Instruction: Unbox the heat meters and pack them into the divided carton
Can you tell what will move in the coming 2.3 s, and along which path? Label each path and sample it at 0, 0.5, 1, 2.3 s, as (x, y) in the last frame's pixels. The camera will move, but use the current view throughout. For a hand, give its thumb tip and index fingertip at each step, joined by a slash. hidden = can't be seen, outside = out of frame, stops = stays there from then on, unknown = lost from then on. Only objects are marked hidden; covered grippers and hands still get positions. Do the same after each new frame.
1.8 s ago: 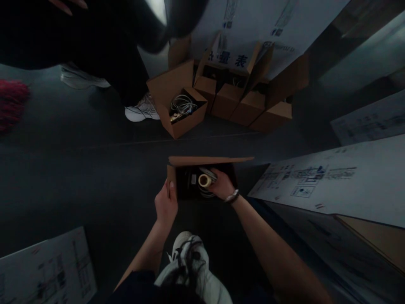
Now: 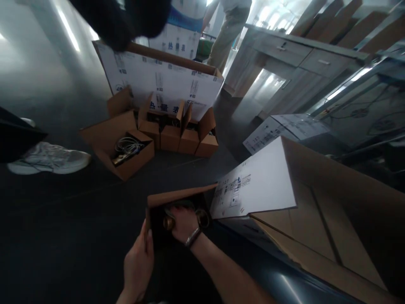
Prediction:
small brown cardboard box: (179, 216) (182, 219) (180, 233) (179, 228)
left hand: (149, 233)/(147, 220) (153, 215)/(144, 203) (143, 236)/(146, 232) (150, 261)/(153, 253)
right hand: (172, 226)/(170, 217) (210, 203)/(211, 194) (206, 224)/(200, 213) (213, 241)/(208, 242)

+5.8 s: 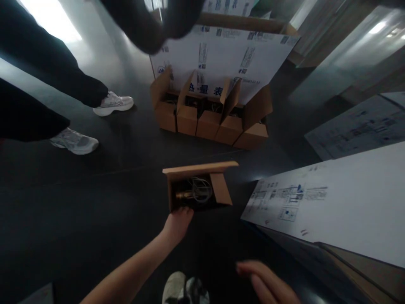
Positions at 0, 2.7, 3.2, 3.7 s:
small brown cardboard box: (197, 187) (234, 196) (234, 196) (217, 217)

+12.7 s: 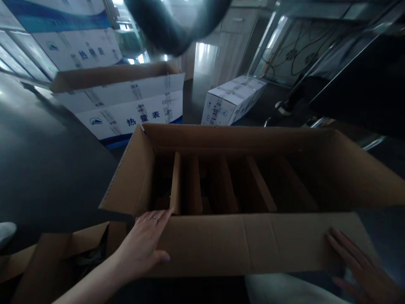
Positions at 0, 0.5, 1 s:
large divided carton: (237, 190) (229, 187) (232, 198)
left hand: (164, 245)/(173, 208) (160, 224)/(169, 214) (182, 276)/(179, 250)
right hand: (333, 270)/(334, 239) (286, 222)/(276, 213) (235, 209)/(232, 209)

